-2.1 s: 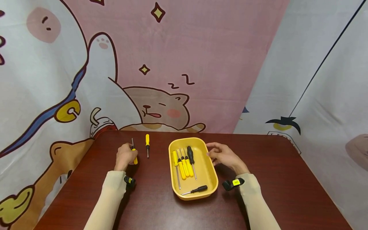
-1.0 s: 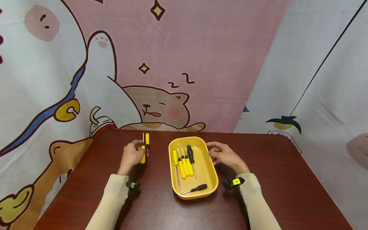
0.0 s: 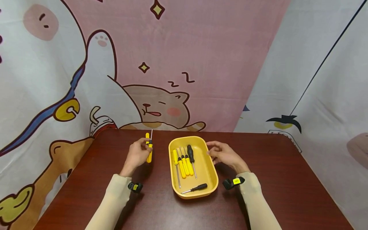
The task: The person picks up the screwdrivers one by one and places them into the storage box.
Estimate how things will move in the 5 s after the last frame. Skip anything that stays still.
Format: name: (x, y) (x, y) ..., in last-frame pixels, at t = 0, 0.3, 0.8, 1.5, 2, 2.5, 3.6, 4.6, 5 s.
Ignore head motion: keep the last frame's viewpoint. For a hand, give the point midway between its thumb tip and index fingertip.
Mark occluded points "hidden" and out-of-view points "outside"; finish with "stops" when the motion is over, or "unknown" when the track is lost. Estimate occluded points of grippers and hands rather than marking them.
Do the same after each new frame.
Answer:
yellow-handled screwdriver with black collar: (151, 146) (153, 146) (159, 147) (170, 149) (173, 149) (177, 148) (191, 153) (197, 157) (199, 164)
left hand: (155, 144) (158, 145) (164, 146) (175, 148) (179, 148) (183, 147) (197, 151) (200, 155) (203, 159)

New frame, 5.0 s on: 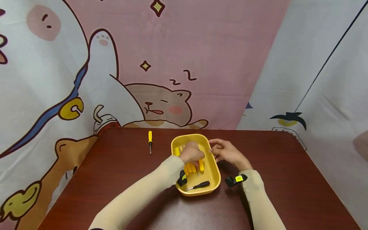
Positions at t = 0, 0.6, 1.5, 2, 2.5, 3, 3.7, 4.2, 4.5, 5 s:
left hand: (205, 157) (207, 161) (206, 156) (207, 146) (204, 141) (195, 134) (180, 129) (173, 127) (170, 126) (163, 128)

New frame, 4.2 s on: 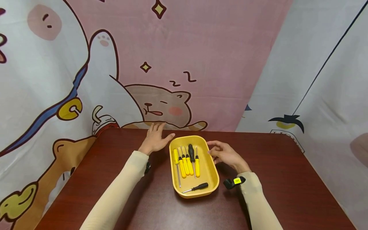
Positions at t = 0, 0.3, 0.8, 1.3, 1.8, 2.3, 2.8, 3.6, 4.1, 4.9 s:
left hand: (173, 129) (169, 128) (162, 130) (156, 136) (154, 140) (154, 141) (155, 142) (154, 141) (154, 140) (161, 134)

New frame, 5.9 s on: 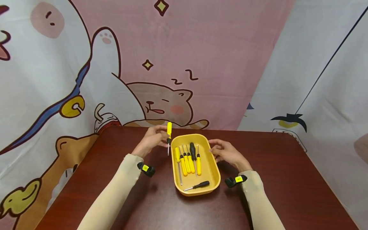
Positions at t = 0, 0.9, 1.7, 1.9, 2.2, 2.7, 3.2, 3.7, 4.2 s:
yellow-handled screwdriver with black collar: (169, 139) (183, 144) (192, 150) (193, 152) (197, 154) (201, 156) (203, 158) (205, 161) (206, 161)
left hand: (173, 132) (188, 139) (196, 145) (198, 147) (201, 152) (206, 152) (211, 152) stops

